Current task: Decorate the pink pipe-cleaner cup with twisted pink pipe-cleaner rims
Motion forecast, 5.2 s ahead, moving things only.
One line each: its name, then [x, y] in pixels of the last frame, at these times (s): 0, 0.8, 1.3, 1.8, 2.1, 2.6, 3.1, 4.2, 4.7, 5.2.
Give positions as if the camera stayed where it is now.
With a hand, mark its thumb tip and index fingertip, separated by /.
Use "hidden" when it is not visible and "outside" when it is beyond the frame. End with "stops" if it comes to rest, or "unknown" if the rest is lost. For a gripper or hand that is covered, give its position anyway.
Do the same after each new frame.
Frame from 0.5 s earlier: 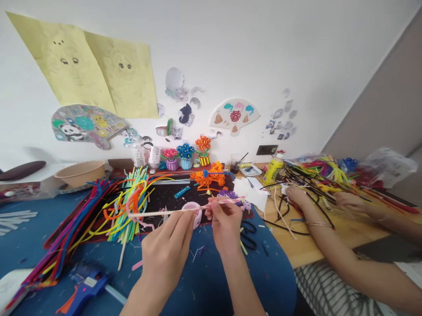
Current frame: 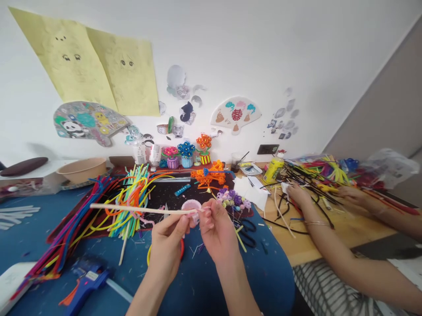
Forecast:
twisted pink and cream pipe cleaners: [190, 212] [197, 211] [195, 207] [195, 210] [194, 210] [195, 206] [187, 187] [186, 186] [178, 173] [176, 168]
left hand: [190, 217]/[194, 215] [191, 214]/[190, 219] [192, 214]/[192, 212] [195, 219]/[195, 218] [188, 217]/[193, 215] [191, 212]/[194, 215] [188, 198]/[190, 200] [189, 188]/[182, 197] [177, 182]/[176, 186] [174, 173]/[175, 173]
right hand: [215, 203]/[210, 205] [205, 202]/[204, 210] [202, 204]/[203, 206] [200, 205]/[201, 211] [201, 201]/[204, 213] [198, 193]/[202, 206] [195, 174]/[192, 178] [188, 176]/[190, 178] [182, 167]/[184, 170] [182, 163]/[184, 168]

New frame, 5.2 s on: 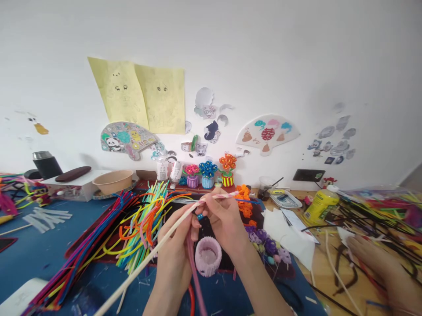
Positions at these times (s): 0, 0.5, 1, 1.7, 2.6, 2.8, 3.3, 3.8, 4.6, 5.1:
twisted pink and cream pipe cleaners: [197, 205] [197, 206] [204, 204] [217, 221] [211, 212] [210, 209] [213, 205] [230, 206] [221, 212] [222, 211]
left hand: [194, 212]/[195, 208] [199, 213]/[202, 226] [200, 228]/[202, 217] [216, 230]/[212, 241] [199, 227]/[202, 225] [203, 224]/[202, 226] [212, 214]/[216, 218] [222, 246]/[227, 254] [224, 222]/[226, 222] [224, 236]/[231, 247]
right hand: [206, 201]/[207, 205] [198, 205]/[198, 205] [210, 198]/[209, 207] [225, 201]/[222, 210] [219, 196]/[216, 204] [217, 199]/[219, 205] [215, 201]/[213, 209] [234, 189]/[232, 198] [222, 200]/[223, 209] [223, 197]/[225, 205]

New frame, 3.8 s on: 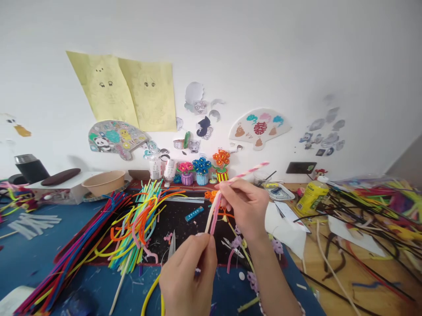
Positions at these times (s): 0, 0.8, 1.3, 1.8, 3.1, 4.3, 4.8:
twisted pink and cream pipe cleaners: [216, 202] [207, 208] [209, 207] [209, 198] [199, 216] [199, 219] [203, 226]
left hand: [209, 243]/[214, 250] [211, 219]/[213, 218] [211, 232]/[218, 243] [206, 267]/[206, 247] [195, 226]/[196, 225] [194, 226]/[196, 231] [196, 234]/[201, 231]
right hand: [219, 185]/[218, 193] [208, 197]/[209, 206] [210, 193]/[211, 201] [210, 189]/[211, 198] [200, 217]/[200, 220] [202, 221]/[201, 226] [205, 224]/[208, 234]

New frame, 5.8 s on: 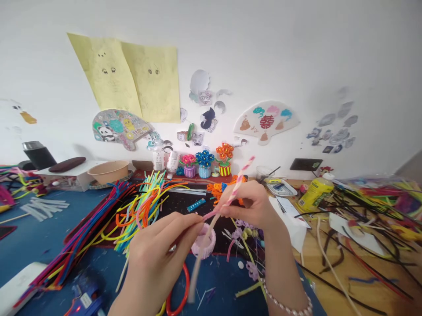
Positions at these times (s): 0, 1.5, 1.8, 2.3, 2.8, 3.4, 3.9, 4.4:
twisted pink and cream pipe cleaners: [216, 212] [210, 208] [211, 209] [212, 196] [206, 194] [212, 200] [218, 211] [215, 208]
left hand: [198, 227]/[201, 227] [203, 229]/[203, 226] [202, 231]/[206, 229] [206, 227]/[204, 224] [202, 221]/[200, 218] [204, 229]/[206, 236] [205, 225]/[204, 239] [202, 227]/[203, 239]
right hand: [218, 211]/[218, 215] [219, 185]/[219, 191] [217, 183]/[218, 189] [217, 188]/[218, 187] [210, 187]/[206, 176] [215, 186]/[212, 181] [223, 189]/[216, 184] [222, 185]/[218, 183]

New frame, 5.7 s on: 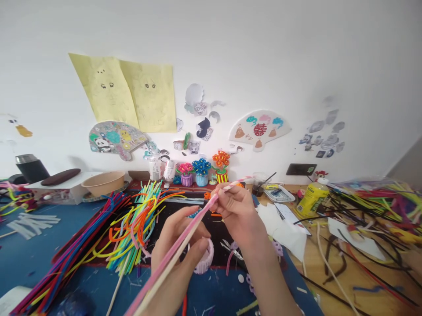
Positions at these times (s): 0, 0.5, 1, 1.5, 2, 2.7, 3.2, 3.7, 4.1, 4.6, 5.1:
twisted pink and cream pipe cleaners: [206, 209] [201, 218] [202, 207] [200, 209] [207, 212] [215, 218] [215, 220] [207, 216] [204, 219] [207, 216] [209, 217]
left hand: [203, 234]/[194, 214] [184, 248]/[198, 230] unknown
right hand: [215, 191]/[215, 195] [204, 201]/[204, 211] [212, 192]/[214, 195] [206, 199]/[208, 203] [211, 199]/[209, 205] [225, 192]/[230, 208] [221, 193]/[214, 201] [207, 198]/[207, 205] [207, 198]/[209, 209] [212, 199]/[212, 208] [215, 194]/[209, 205]

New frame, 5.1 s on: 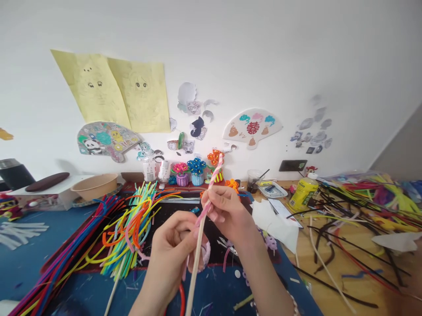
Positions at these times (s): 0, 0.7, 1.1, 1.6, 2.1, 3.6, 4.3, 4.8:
twisted pink and cream pipe cleaners: [203, 217] [205, 216] [190, 217] [183, 205] [180, 206] [185, 212] [181, 204] [183, 201]
left hand: [203, 226]/[197, 226] [178, 242]/[193, 227] [176, 229]/[186, 224] [181, 209]/[181, 207] [180, 209]/[180, 209] [182, 215]/[182, 222] [176, 205]/[178, 212] [177, 203]/[176, 204]
right hand: [209, 193]/[203, 204] [215, 187]/[206, 196] [192, 219]/[189, 212] [182, 207]/[188, 205] [181, 205]/[186, 207] [189, 210]/[194, 213] [204, 198]/[201, 189] [188, 200]/[192, 200]

